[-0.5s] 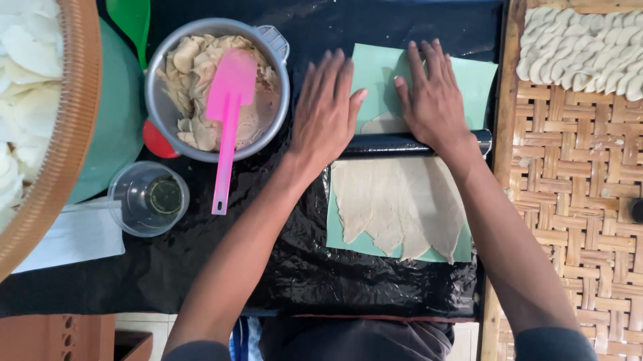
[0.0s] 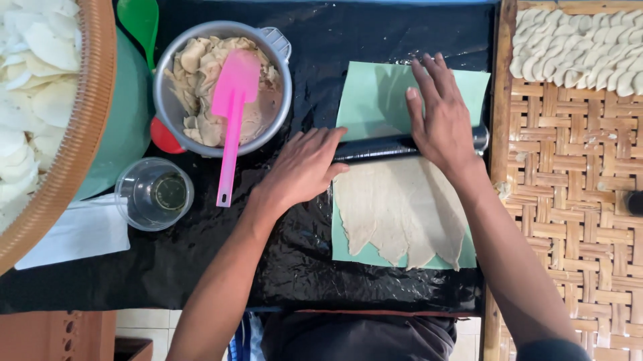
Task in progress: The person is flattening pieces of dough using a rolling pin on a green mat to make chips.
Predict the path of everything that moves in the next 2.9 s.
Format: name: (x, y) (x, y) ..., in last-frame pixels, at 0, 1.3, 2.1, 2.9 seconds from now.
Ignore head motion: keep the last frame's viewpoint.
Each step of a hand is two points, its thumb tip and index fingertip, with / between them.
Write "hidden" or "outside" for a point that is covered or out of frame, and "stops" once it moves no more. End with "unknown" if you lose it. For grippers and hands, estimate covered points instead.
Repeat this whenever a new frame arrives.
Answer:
black rolling pin: (392, 147) (385, 125) (381, 159) (384, 117)
left hand: (342, 169)/(341, 130) (355, 131)/(342, 101) (356, 173)/(338, 135) (362, 136)/(351, 103)
right hand: (411, 90)/(417, 60) (413, 54)/(428, 26) (397, 153)/(404, 116) (429, 30)/(421, 29)

